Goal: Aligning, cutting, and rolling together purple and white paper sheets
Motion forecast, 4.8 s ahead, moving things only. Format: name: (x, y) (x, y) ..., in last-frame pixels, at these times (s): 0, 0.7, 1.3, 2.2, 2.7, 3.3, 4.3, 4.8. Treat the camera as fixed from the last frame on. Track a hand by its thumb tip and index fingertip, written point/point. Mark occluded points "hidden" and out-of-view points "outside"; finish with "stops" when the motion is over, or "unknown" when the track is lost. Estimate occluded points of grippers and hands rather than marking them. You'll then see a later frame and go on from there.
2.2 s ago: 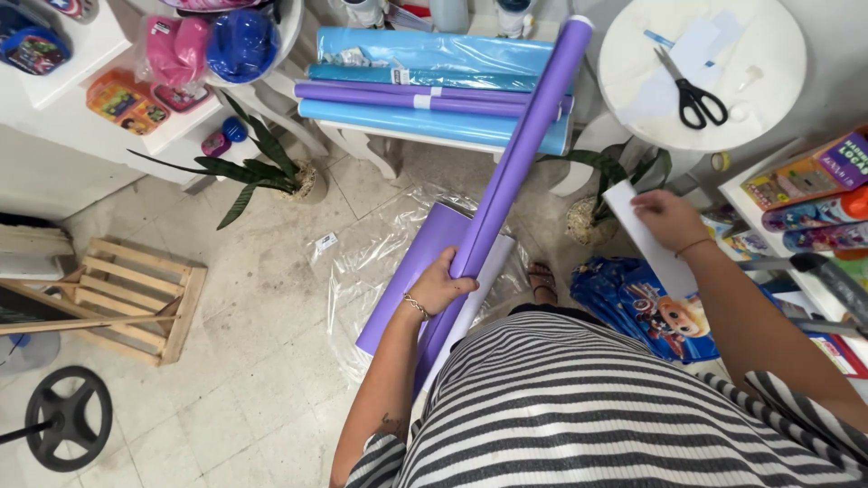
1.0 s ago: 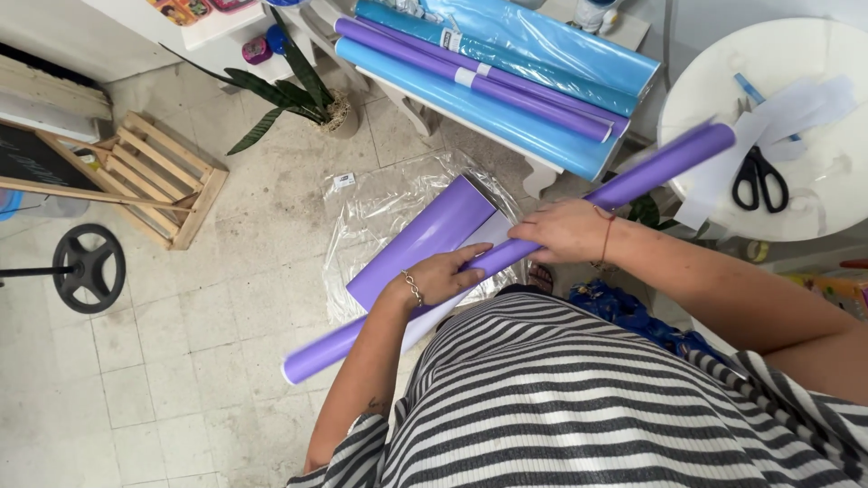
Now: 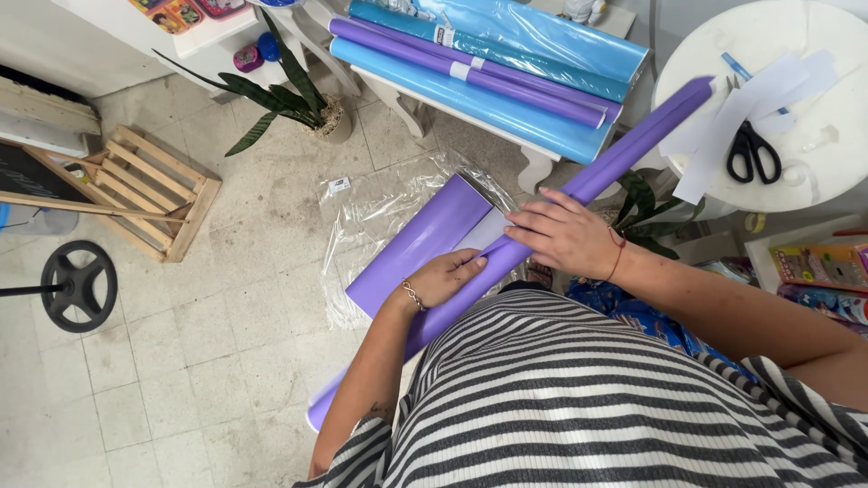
long purple paper roll: (507, 253) (514, 258) (518, 268) (500, 296) (499, 298) (502, 293) (507, 291) (504, 323)
left hand: (485, 260)/(491, 260) (496, 295)/(492, 263) (488, 279)/(492, 266) (422, 205)/(426, 201) (472, 306)/(452, 307) (438, 335)/(439, 328) (443, 308)/(449, 309) (440, 354)/(455, 336)
right hand: (523, 254)/(507, 230) (519, 269)/(502, 239) (517, 278)/(512, 257) (545, 323)/(517, 283) (535, 309)/(499, 276) (547, 305)/(511, 266) (545, 310)/(513, 268) (542, 341)/(519, 291)

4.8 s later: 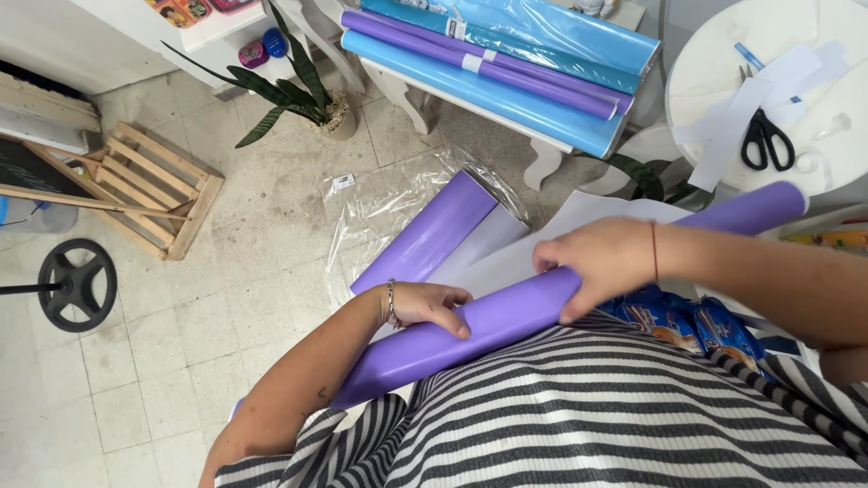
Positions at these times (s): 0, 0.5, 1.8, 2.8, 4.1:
long purple paper roll: (529, 304) (515, 302) (523, 311) (521, 321) (531, 331)
left hand: (465, 335)/(477, 319) (474, 316)/(479, 327) (466, 353)/(482, 333) (472, 365)/(483, 337) (490, 358)/(504, 344)
right hand: (569, 319)/(543, 271) (563, 304)/(532, 272) (580, 327)/(540, 276) (570, 337)/(537, 302) (585, 329)/(556, 307)

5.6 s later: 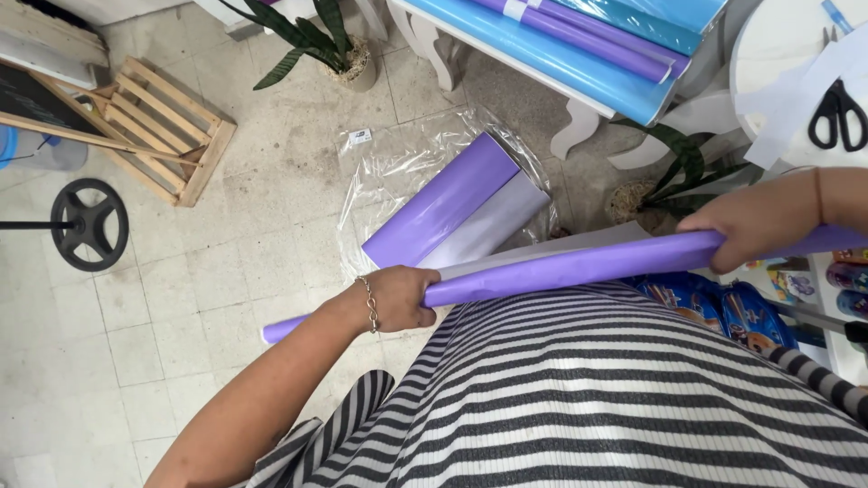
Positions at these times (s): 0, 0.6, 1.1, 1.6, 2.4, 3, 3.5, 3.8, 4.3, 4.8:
long purple paper roll: (563, 268) (564, 280) (565, 266) (554, 263) (543, 266) (561, 267) (554, 258) (555, 275) stops
left hand: (430, 320)/(432, 303) (472, 318)/(474, 291) (461, 316)/(463, 293) (431, 334)/(441, 321) (352, 330)/(354, 281) (478, 313)/(487, 284) (458, 311)/(464, 286) (477, 318)/(480, 281) (469, 329)/(476, 297) (472, 310)/(478, 283)
right hand: (708, 269)/(694, 261) (655, 286)/(649, 278) (607, 279)/(583, 262) (695, 245)/(666, 167) (664, 266)/(656, 254) (634, 277)/(629, 263) (608, 271)/(587, 241) (617, 292)/(600, 273) (620, 280)/(605, 262) (631, 293)/(626, 287)

